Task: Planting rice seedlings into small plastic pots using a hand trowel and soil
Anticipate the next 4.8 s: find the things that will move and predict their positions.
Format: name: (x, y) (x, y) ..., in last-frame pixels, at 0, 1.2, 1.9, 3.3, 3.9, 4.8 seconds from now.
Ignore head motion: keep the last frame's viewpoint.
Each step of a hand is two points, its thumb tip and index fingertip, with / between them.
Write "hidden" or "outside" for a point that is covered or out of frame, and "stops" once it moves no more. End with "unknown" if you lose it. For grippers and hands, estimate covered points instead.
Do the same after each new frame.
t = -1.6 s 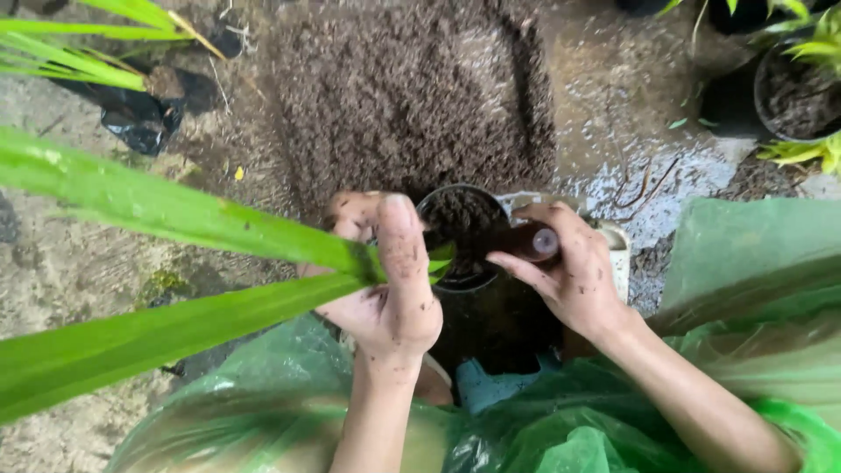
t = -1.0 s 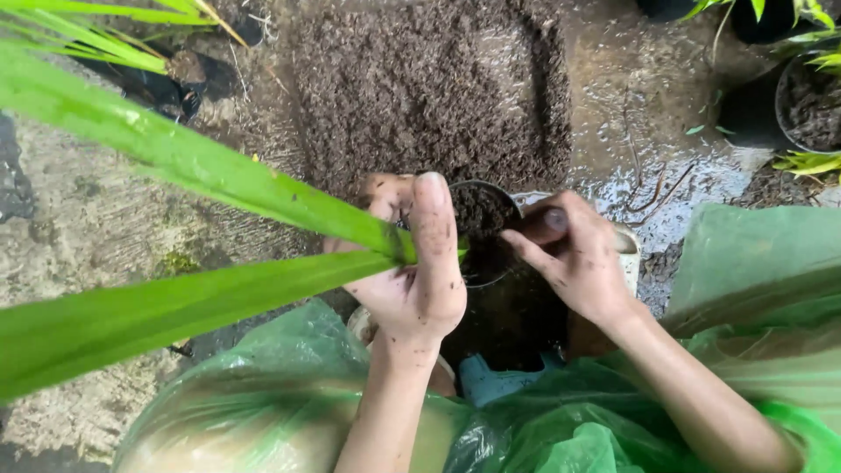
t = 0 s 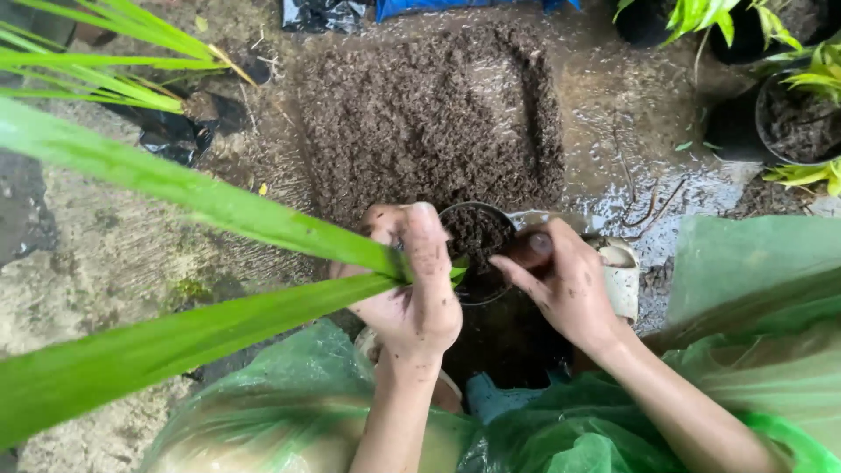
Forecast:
seedling with long green leaves: (373, 259) (333, 264) (340, 269) (353, 259) (337, 269) (342, 265)
hand trowel with brown handle: (518, 252) (514, 245) (510, 235) (505, 233) (502, 239) (509, 243)
left hand: (423, 215)/(434, 257) (387, 227)/(413, 250) (385, 219)/(410, 242) (415, 218)/(423, 229) (404, 218)/(422, 233) (403, 217)/(421, 238)
right hand: (493, 264)/(520, 247) (521, 281)/(522, 240) (514, 248)/(527, 217) (522, 245)/(540, 223) (521, 251)/(536, 223) (513, 268)/(528, 229)

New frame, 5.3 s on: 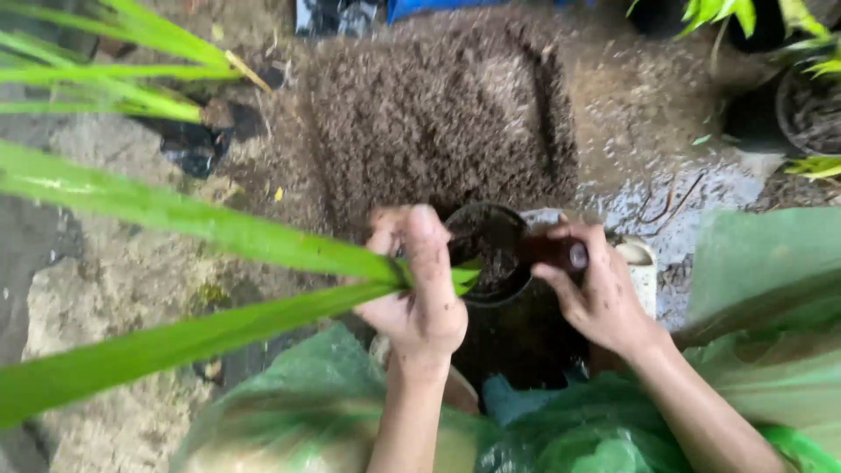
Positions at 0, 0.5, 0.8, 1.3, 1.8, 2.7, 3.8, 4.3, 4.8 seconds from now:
hand trowel with brown handle: (531, 247) (532, 252) (532, 251) (530, 253) (536, 258) (528, 256) (531, 265) (531, 251) (525, 254)
right hand: (537, 272)/(559, 236) (533, 275)/(557, 239) (528, 277)/(553, 241) (522, 275)/(550, 238) (521, 273)/(555, 236) (515, 275)/(544, 243) (528, 288)/(543, 254) (527, 289)/(544, 259) (537, 282)/(547, 251)

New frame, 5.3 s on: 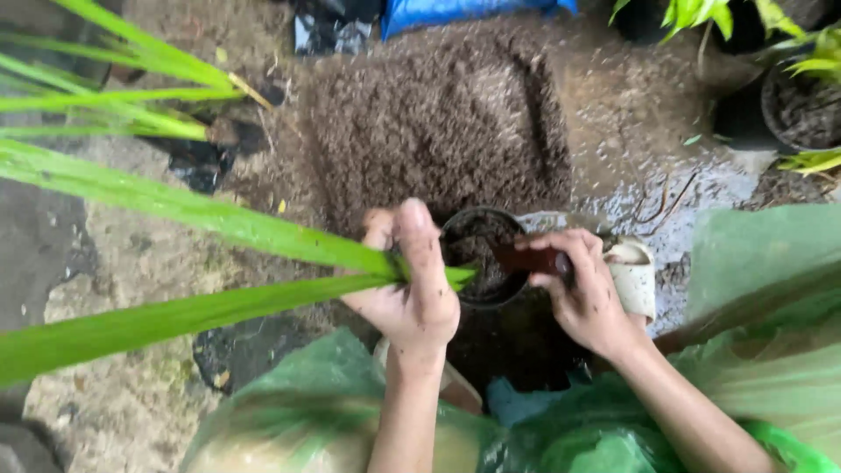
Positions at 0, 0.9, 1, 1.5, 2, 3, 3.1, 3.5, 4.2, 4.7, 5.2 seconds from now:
seedling with long green leaves: (368, 261) (378, 256) (362, 257) (370, 265) (368, 254) (363, 257) (378, 253) (364, 259) (365, 251) (371, 247) (386, 236)
hand trowel with brown handle: (515, 258) (534, 255) (542, 261) (543, 262) (538, 255) (539, 256) (533, 256) (542, 262) (536, 274) (528, 256) (520, 248)
left hand: (419, 213)/(435, 253) (429, 208)/(439, 251) (417, 214)/(436, 258) (429, 216)/(423, 259) (423, 205)/(413, 249) (422, 211)/(415, 261) (426, 207)/(413, 256) (423, 214)/(420, 259) (421, 203)/(439, 243) (418, 202)/(433, 236) (430, 198)/(450, 215)
right hand: (527, 282)/(534, 246) (526, 285)/(541, 243) (531, 292)/(546, 249) (529, 289)/(556, 246) (524, 284)/(548, 243) (535, 287)/(551, 249) (531, 290)/(546, 248) (541, 292)/(551, 252) (544, 313)/(538, 271) (531, 283)/(534, 245) (513, 274)/(530, 238)

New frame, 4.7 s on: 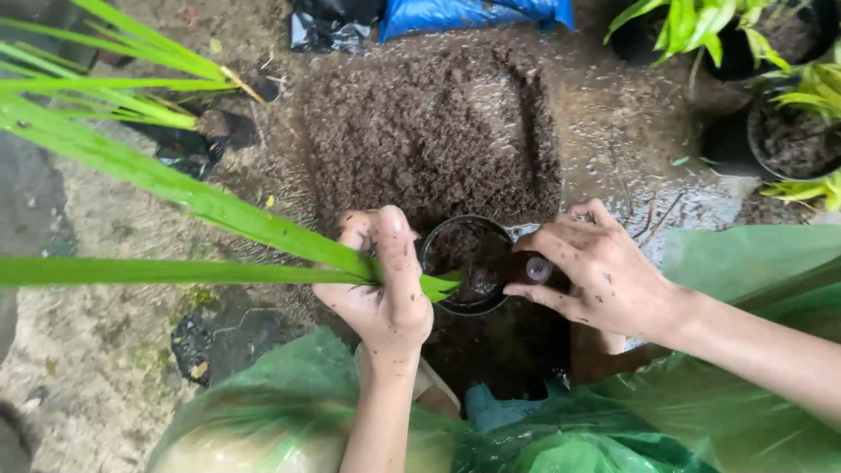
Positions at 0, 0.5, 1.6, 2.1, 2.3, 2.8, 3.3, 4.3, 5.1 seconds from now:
seedling with long green leaves: (347, 259) (363, 247) (374, 249) (373, 245) (372, 242) (370, 245) (370, 246) (371, 249) (341, 251)
hand trowel with brown handle: (509, 267) (501, 259) (507, 249) (500, 252) (500, 264) (494, 258) (499, 250) stops
left hand: (396, 215)/(411, 249) (410, 211)/(430, 227) (419, 204)/(424, 245) (421, 203)/(420, 250) (423, 203)/(422, 251) (421, 206)/(416, 257) (422, 205)/(418, 250) (422, 207)/(421, 249) (393, 224)/(415, 239)
right hand: (510, 294)/(515, 256) (493, 285)/(511, 250) (517, 267)/(514, 236) (510, 287)/(495, 251) (510, 289)/(496, 260) (497, 281)/(499, 250) (505, 267)/(506, 237) (483, 276)/(519, 250) (523, 271)/(507, 255)

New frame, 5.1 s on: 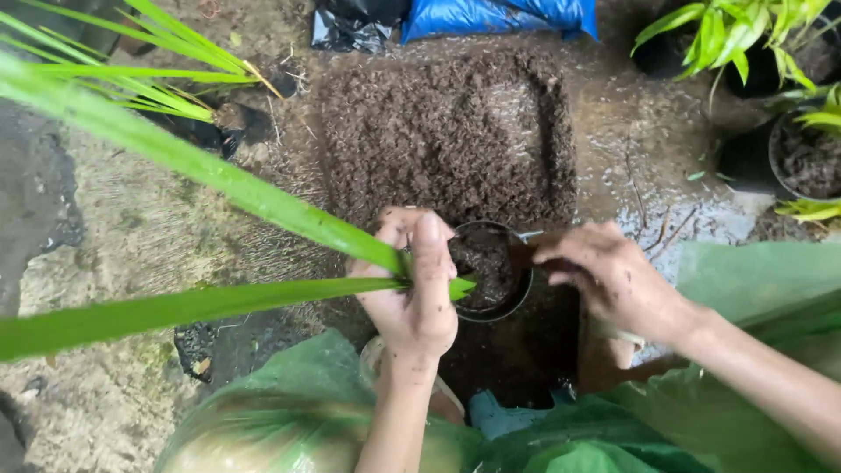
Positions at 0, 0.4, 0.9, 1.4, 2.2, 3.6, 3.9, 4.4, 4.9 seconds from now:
seedling with long green leaves: (376, 254) (392, 258) (388, 269) (388, 266) (387, 267) (389, 278) (395, 272) (393, 273) (387, 274)
hand trowel with brown handle: (524, 255) (510, 264) (514, 261) (522, 257) (512, 266) (513, 263) (511, 275) stops
left hand: (431, 228)/(450, 245) (456, 227)/(453, 265) (450, 233)/(450, 259) (451, 228)/(457, 255) (450, 227)/(451, 258) (446, 233)/(449, 254) (452, 229)/(450, 256) (446, 229)/(447, 260) (442, 225)/(438, 267)
right hand: (546, 281)/(531, 263) (569, 276)/(521, 273) (573, 280)/(519, 268) (594, 285)/(548, 275) (519, 305)/(515, 256) (500, 281)/(519, 245) (499, 296)/(518, 270) (502, 305)/(526, 274) (500, 302)/(514, 252)

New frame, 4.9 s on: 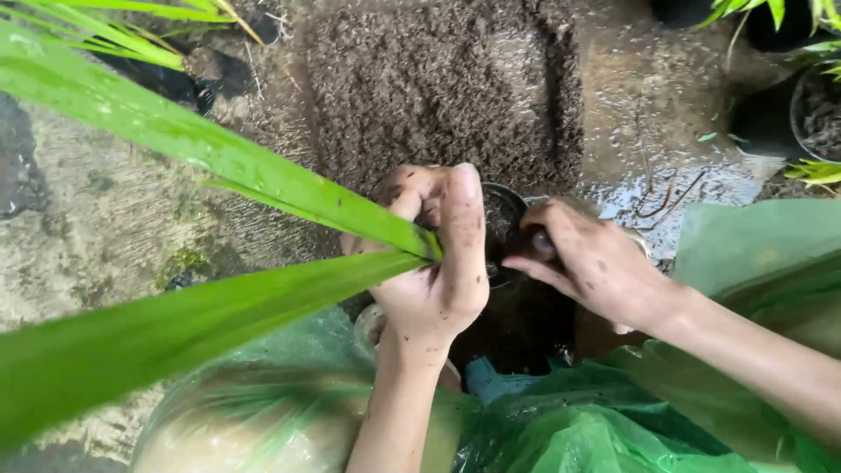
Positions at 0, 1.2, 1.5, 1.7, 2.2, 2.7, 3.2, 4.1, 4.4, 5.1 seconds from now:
seedling with long green leaves: (399, 235) (393, 232) (387, 239) (389, 234) (376, 244) (387, 237) (377, 235) (361, 235) (363, 237) (369, 233)
hand trowel with brown handle: (527, 243) (537, 223) (531, 234) (539, 241) (520, 242) (533, 246) (518, 234) (525, 242) (514, 233) (535, 232)
left hand: (467, 175)/(458, 228) (465, 179)/(451, 234) (459, 183)/(450, 232) (464, 180)/(454, 229) (450, 187)/(447, 224) (459, 182)/(454, 234) (444, 178)/(444, 232) (442, 176)/(420, 247) (440, 181)/(429, 250) (439, 177)/(427, 243)
right hand: (512, 269)/(532, 214) (517, 250)/(541, 214) (521, 257)/(554, 218) (520, 256)/(553, 233) (512, 259)/(526, 226) (531, 268)/(527, 235) (539, 255)/(520, 240) (525, 276)/(520, 230) (533, 270)/(518, 238) (548, 267)/(541, 227)

